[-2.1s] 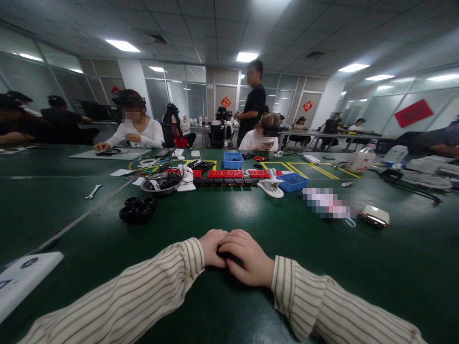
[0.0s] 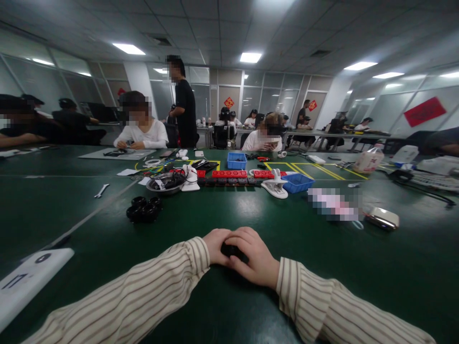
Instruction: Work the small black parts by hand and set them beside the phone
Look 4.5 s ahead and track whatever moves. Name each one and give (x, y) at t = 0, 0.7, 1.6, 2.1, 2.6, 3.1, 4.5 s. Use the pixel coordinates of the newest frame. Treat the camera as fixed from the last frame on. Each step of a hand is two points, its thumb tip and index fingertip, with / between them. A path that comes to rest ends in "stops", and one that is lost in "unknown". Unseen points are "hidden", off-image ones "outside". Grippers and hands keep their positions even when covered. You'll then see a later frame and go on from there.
right hand: (232, 257)/(226, 247) (236, 257)/(228, 258) (237, 258)/(226, 255) (229, 251)/(232, 243) (237, 254)/(228, 249) (231, 253)/(230, 238) (233, 251)/(230, 245)

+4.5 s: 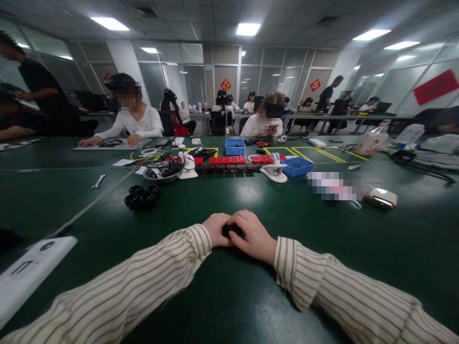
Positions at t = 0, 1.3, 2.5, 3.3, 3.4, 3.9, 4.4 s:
right hand: (232, 233)/(229, 228) (237, 241)/(226, 239) (230, 236)/(227, 224) (234, 238)/(225, 234) (232, 236)/(226, 229) (230, 233)/(231, 228) (234, 236)/(227, 232)

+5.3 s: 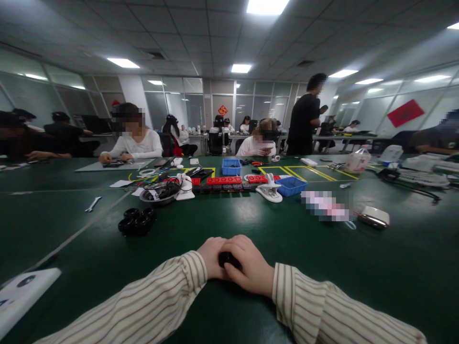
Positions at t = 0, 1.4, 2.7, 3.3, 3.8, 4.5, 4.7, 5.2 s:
right hand: (228, 265)/(221, 256) (226, 264)/(227, 254) (233, 265)/(224, 263) (226, 260)/(227, 252) (234, 268)/(225, 269) (229, 261)/(225, 258) (232, 266)/(224, 266) (225, 260)/(227, 254)

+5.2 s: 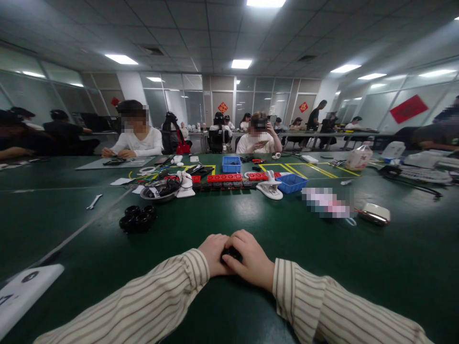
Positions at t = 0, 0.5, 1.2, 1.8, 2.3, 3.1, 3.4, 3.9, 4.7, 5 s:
left hand: (235, 272)/(232, 251) (229, 270)/(227, 258) (232, 271)/(229, 256) (236, 279)/(235, 252) (236, 282)/(237, 251) (239, 278)/(230, 255) (230, 275)/(230, 258) (237, 281)/(233, 256) (234, 268)/(230, 253) (233, 265)/(227, 251)
right hand: (225, 257)/(227, 251) (234, 267)/(224, 267) (226, 259)/(226, 256) (231, 251)/(227, 243) (305, 201)/(311, 197) (225, 259)/(235, 252) (228, 267)/(227, 259) (225, 263)/(228, 255) (226, 261)/(221, 247) (223, 255)/(227, 246)

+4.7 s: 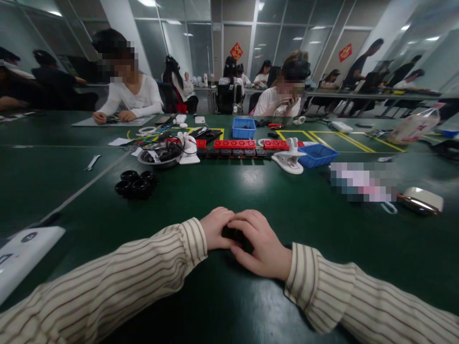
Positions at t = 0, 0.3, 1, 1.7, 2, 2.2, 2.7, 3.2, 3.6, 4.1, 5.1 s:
small round black plastic part: (234, 235) (237, 232) (237, 232) (230, 233) (237, 234) (239, 233) (229, 234) (238, 236) (230, 236) (238, 240) (239, 244)
left hand: (241, 247)/(238, 230) (240, 243)/(234, 228) (243, 248)/(238, 224) (234, 245)/(233, 234) (241, 253)/(239, 227) (243, 252)/(239, 227) (237, 249)/(233, 235) (241, 249)/(234, 232) (234, 247)/(232, 236) (243, 259)/(240, 228) unknown
right hand: (233, 246)/(229, 229) (230, 235)/(235, 226) (232, 240)/(232, 220) (240, 248)/(229, 245) (231, 244)/(230, 228) (230, 238)/(236, 227) (240, 251)/(230, 252) (234, 239)/(234, 232) (241, 250)/(231, 250) (231, 250)/(230, 230) (232, 252)/(232, 235)

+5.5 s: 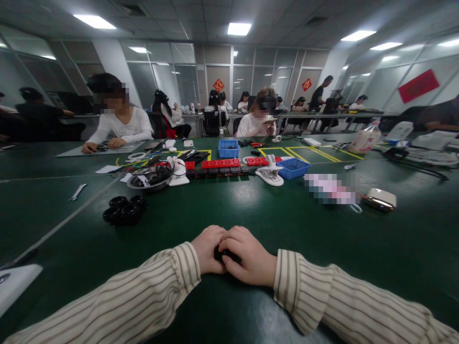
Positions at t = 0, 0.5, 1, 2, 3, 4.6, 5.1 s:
left hand: (226, 265)/(225, 252) (233, 273)/(232, 244) (225, 267)/(230, 251) (226, 265)/(228, 254) (228, 263)/(232, 244) unknown
right hand: (225, 258)/(221, 256) (223, 264)/(218, 250) (226, 261)/(221, 260) (226, 260)/(221, 259) (223, 255)/(221, 246) (231, 232)/(233, 233) (230, 233)/(231, 233)

